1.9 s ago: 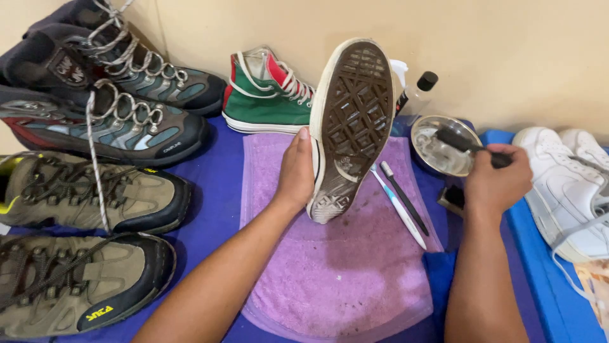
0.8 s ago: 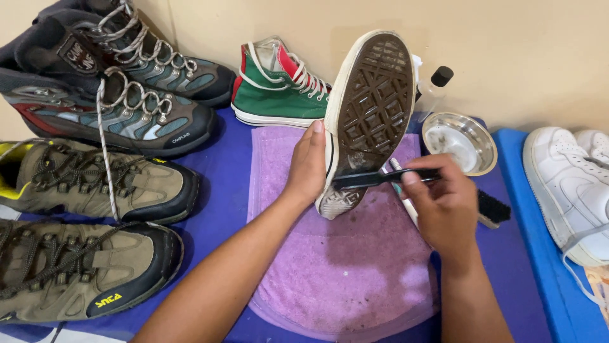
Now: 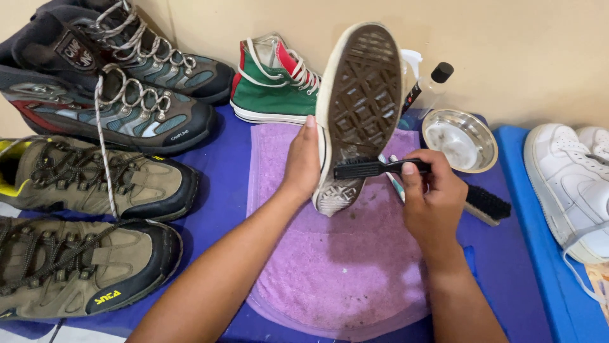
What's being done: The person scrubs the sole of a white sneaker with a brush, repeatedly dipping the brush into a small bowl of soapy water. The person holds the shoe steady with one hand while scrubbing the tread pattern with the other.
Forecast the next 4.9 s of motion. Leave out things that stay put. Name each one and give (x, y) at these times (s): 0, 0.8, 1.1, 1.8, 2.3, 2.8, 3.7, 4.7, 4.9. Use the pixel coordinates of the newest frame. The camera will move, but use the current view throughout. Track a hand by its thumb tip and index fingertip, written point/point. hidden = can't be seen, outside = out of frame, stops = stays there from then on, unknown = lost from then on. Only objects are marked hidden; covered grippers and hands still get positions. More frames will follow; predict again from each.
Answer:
black long-handled scrub brush: (388, 168) (421, 163) (407, 173) (405, 170) (389, 172) (380, 185) (391, 179) (401, 169) (397, 172)
left hand: (310, 117)/(322, 114) (311, 118)/(326, 113) (313, 119)/(333, 115) (320, 120)/(337, 116) (314, 118)/(327, 114) (314, 116)/(326, 109) (312, 118)/(333, 114) (310, 117)/(321, 113) (309, 117)/(319, 113)
right hand: (410, 161)/(408, 159) (436, 156)/(452, 156) (423, 162)/(436, 162) (411, 164)/(419, 168) (392, 172)/(393, 179) (383, 180)/(381, 187) (399, 176)/(399, 186) (411, 161)/(409, 163) (406, 166)/(401, 168)

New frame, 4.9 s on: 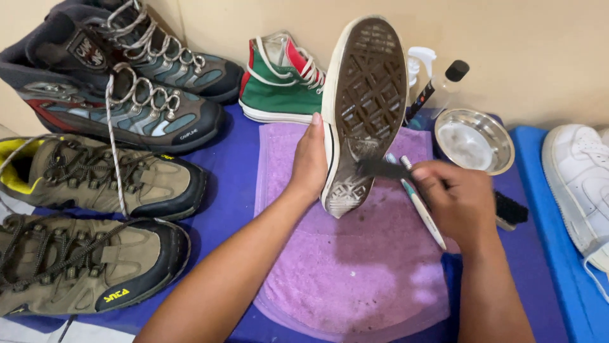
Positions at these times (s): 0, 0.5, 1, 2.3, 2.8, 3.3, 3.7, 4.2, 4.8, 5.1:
white-rimmed sneaker with brown tread sole: (364, 115) (374, 119) (366, 121) (370, 118) (366, 117) (370, 119) (387, 132) (371, 121) (356, 103) (334, 95)
black long-handled scrub brush: (407, 173) (414, 165) (436, 173) (488, 160) (488, 164) (488, 162) (488, 159) (487, 163) (495, 161) (504, 158)
left hand: (317, 117)/(328, 113) (327, 116)/(336, 113) (319, 119)/(329, 114) (321, 119)/(338, 112) (317, 121)/(338, 115) (314, 131)/(334, 103) (326, 147)/(354, 150) (311, 138)/(334, 118) (296, 116)/(323, 101) (269, 103)/(300, 98)
right hand: (418, 167)/(412, 169) (422, 155)/(415, 160) (447, 172)/(444, 177) (491, 167)/(497, 159) (492, 167)/(499, 158) (492, 166)/(499, 156) (493, 166)/(499, 156) (492, 166)/(495, 156) (497, 157)/(503, 153) (506, 148)/(496, 153)

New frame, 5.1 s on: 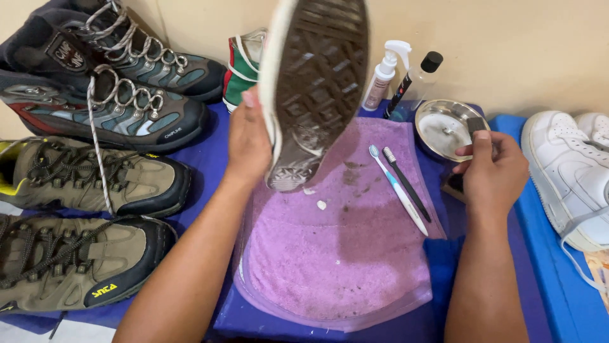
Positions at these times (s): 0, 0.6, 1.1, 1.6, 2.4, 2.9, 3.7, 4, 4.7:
white-rimmed sneaker with brown tread sole: (312, 88) (317, 134) (305, 174) (309, 165) (319, 174) (328, 168) (332, 159) (333, 170) (337, 167)
black long-handled scrub brush: (481, 145) (494, 132) (505, 131) (502, 131) (505, 131) (478, 149) (464, 167) (427, 177) (367, 179)
left hand: (247, 96)/(280, 91) (276, 93)/(305, 138) (288, 124)/(290, 162) (301, 117)/(279, 166) (307, 128)/(283, 162) (317, 135)/(295, 153) (360, 131)/(305, 133) (360, 145)/(307, 148) (350, 145)/(332, 153)
right hand: (482, 134)/(473, 140) (514, 126)/(505, 132) (538, 138)/(521, 128) (523, 141)/(516, 126) (547, 139)/(519, 129) (531, 134)/(491, 134) (516, 135)/(476, 148) (443, 162)/(432, 163) (366, 170)/(368, 174)

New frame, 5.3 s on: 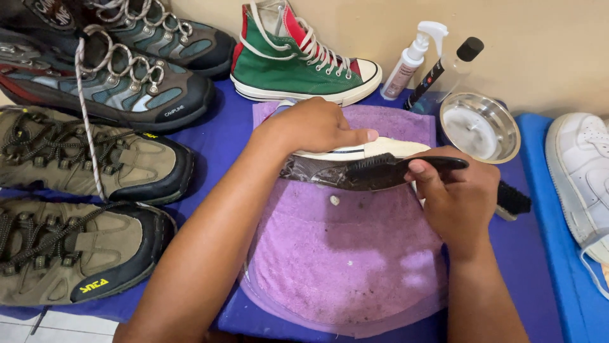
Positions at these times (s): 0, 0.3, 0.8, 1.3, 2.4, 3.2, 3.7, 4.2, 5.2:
black long-handled scrub brush: (407, 167) (386, 176) (399, 175) (413, 166) (399, 175) (424, 162) (515, 141) (496, 152) (465, 144)
left hand: (373, 141)/(346, 148) (377, 139)/(349, 147) (371, 138)/(344, 145) (368, 135)/(342, 145) (369, 134)/(339, 147) (375, 131)/(321, 136) (376, 130)/(321, 133) (375, 130)/(323, 126) (373, 124)/(319, 133)
right hand: (409, 153)/(410, 168) (387, 164)/(392, 176) (404, 162)/(403, 174) (422, 155)/(418, 169) (400, 167)/(400, 177) (434, 152)/(434, 163) (529, 147)/(522, 153) (523, 155)/(531, 153) (514, 127)/(499, 133)

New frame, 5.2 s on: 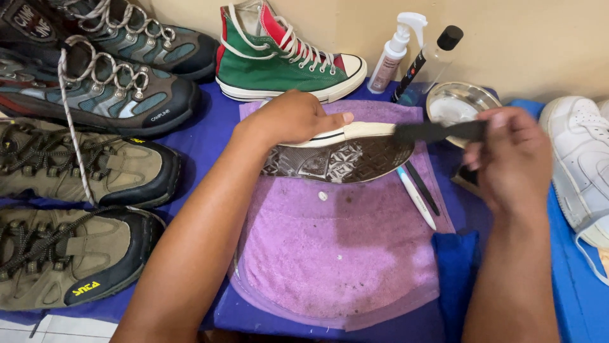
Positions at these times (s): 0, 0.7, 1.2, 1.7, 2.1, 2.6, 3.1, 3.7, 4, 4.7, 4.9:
black long-handled scrub brush: (449, 131) (403, 154) (388, 154) (408, 142) (408, 147) (395, 159) (382, 167) (391, 163) (421, 147) (418, 147) (434, 141)
left hand: (354, 118)/(302, 130) (354, 118)/(302, 132) (350, 125)/(328, 139) (349, 122)/(325, 136) (354, 119)/(302, 131) (353, 121)/(302, 140) (349, 124)/(327, 137) (354, 118)/(301, 132) stops
right hand: (496, 111)/(482, 118) (415, 151)/(418, 148) (399, 147)/(397, 146) (427, 136)/(431, 134) (427, 142)/(432, 146) (408, 154)/(417, 154) (392, 160)/(399, 153) (402, 157)/(412, 151) (438, 142)/(446, 143) (435, 140)/(438, 147) (458, 133)/(464, 136)

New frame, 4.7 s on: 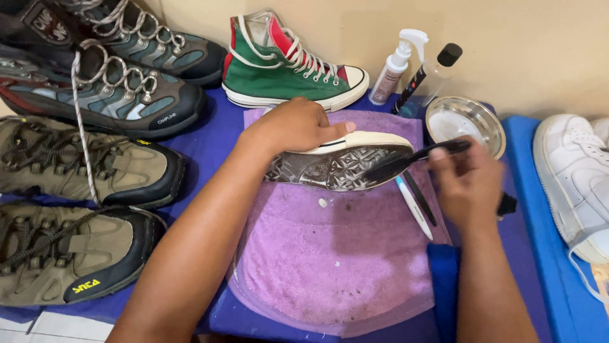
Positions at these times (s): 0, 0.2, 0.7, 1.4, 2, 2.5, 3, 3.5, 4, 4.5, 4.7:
black long-handled scrub brush: (417, 158) (433, 153) (387, 171) (430, 152) (413, 159) (399, 158) (397, 159) (415, 158) (426, 153) (514, 148) (510, 142)
left hand: (355, 126)/(304, 141) (355, 128)/(303, 141) (356, 129)/(303, 142) (355, 127)/(307, 144) (348, 130)/(326, 141) (349, 131)/(325, 143) (348, 131)/(326, 141) (355, 127)/(310, 140) (353, 127)/(321, 141) (354, 128)/(323, 135) (354, 127)/(323, 135)
right hand: (434, 152)/(437, 159) (456, 146)/(462, 149) (400, 165)/(413, 162) (434, 150)/(444, 155) (431, 150)/(436, 154) (421, 148)/(421, 156) (414, 151)/(422, 166) (431, 150)/(440, 163) (447, 146)/(450, 159) (546, 143)/(542, 157) (533, 149)/(554, 151)

